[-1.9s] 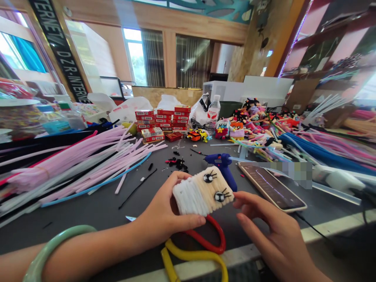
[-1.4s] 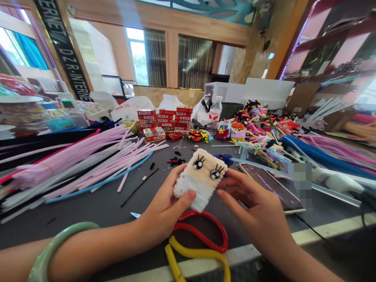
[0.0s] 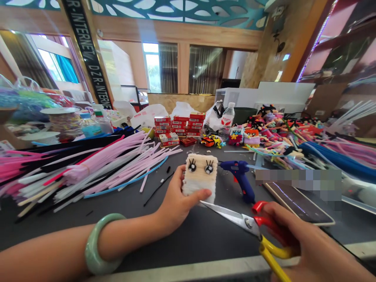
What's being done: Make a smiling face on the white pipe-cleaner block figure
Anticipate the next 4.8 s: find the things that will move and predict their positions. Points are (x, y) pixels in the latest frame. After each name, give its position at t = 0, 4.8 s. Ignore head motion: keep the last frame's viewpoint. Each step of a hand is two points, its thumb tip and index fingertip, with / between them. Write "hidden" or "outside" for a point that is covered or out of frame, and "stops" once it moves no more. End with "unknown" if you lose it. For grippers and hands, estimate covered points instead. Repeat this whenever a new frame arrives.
white pipe-cleaner block figure with eyes: (200, 178) (209, 189)
scissors with red and yellow handles: (261, 232) (275, 225)
left hand: (211, 191)/(194, 170) (216, 198)/(201, 178)
right hand: (268, 262)/(252, 221) (282, 260)/(273, 237)

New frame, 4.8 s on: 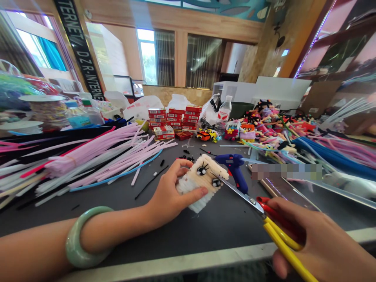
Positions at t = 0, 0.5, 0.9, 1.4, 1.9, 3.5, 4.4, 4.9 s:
white pipe-cleaner block figure with eyes: (202, 183) (204, 184) (204, 184) (204, 183) (204, 184) (203, 185) (197, 176) (187, 166)
scissors with red and yellow handles: (267, 217) (264, 217) (260, 213) (259, 213) (262, 215) (259, 209) (268, 205) (258, 215)
left hand: (209, 191)/(194, 171) (208, 194)/(196, 172) (209, 194)/(196, 173) (207, 193)/(195, 173) (207, 194)/(196, 173) (208, 196)/(198, 176) (203, 177)/(193, 167) (196, 171)/(185, 160)
right hand: (271, 250)/(264, 228) (261, 250)/(256, 224) (259, 243)/(254, 230) (254, 236)/(259, 239) (264, 242)/(257, 223) (259, 215)/(255, 214) (251, 211)/(264, 216) (243, 217)/(249, 211)

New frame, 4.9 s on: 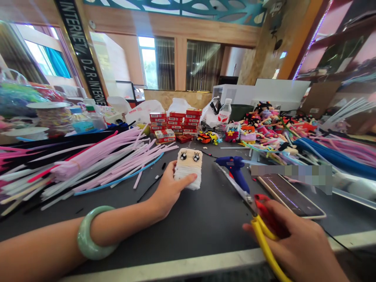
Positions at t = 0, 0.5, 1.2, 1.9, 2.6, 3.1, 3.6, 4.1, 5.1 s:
white pipe-cleaner block figure with eyes: (189, 168) (188, 166) (188, 164) (184, 162) (210, 206) (207, 204) stops
scissors with red and yellow handles: (258, 216) (240, 215) (221, 218) (201, 220) (202, 230) stops
left hand: (198, 173)/(186, 163) (199, 179)/(183, 163) (199, 173)/(186, 159) (194, 165)/(185, 158) (216, 195)/(191, 174) (200, 181)/(195, 162) (158, 170)/(156, 169) (156, 182)/(152, 180) (157, 180)/(157, 180)
right hand: (245, 219)/(251, 213) (236, 226)/(239, 209) unknown

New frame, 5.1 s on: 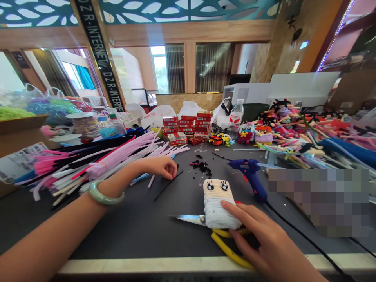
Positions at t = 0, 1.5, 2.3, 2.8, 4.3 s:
long thin black pipe cleaner: (168, 185) (237, 215) (234, 205) (233, 216) (270, 207)
left hand: (171, 180)/(172, 180) (216, 202)/(225, 208) (213, 197)/(205, 176) (223, 209)/(206, 180) (214, 191)/(207, 176)
right hand: (237, 230)/(222, 205) (238, 227)/(229, 206) (237, 228)/(228, 217) (238, 236)/(227, 228) (250, 205)/(246, 201)

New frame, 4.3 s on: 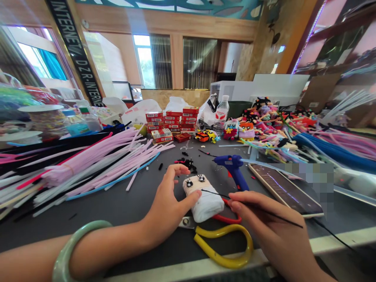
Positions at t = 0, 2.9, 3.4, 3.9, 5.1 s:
white pipe-cleaner block figure with eyes: (203, 197) (202, 206) stops
scissors with red and yellow handles: (203, 229) hidden (207, 216) (184, 203) hidden
long thin black pipe cleaner: (251, 207) (185, 159) (187, 166) (170, 155) (172, 163)
left hand: (197, 191)/(189, 175) (161, 185)/(159, 186) (153, 192)/(152, 197) (149, 189)/(149, 193) (137, 165)/(136, 165)

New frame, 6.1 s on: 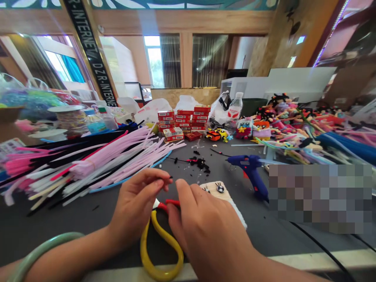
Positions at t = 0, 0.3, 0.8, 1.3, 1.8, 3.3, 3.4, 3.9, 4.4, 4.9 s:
short black pipe-cleaner piece: (170, 178) (207, 203) (233, 219) (232, 241) (238, 253) (242, 259) (242, 256) (244, 263) (241, 262) (247, 254)
left hand: (169, 182)/(167, 179) (202, 210)/(213, 214) (237, 221)/(251, 226) (235, 235)/(241, 240) (252, 255)/(247, 257) (251, 264)/(243, 267) (249, 262)/(242, 264) (252, 265)/(242, 271) (250, 265)/(238, 270) (258, 280)/(244, 279)
right hand: (179, 201)/(175, 197) (209, 220)/(202, 215) (235, 226)/(239, 224) (244, 251)/(240, 261) (250, 257)/(229, 237) (247, 269)/(241, 266) (246, 264)/(245, 265) (245, 266)/(243, 266) (255, 256)/(246, 264) (263, 246)/(258, 262)

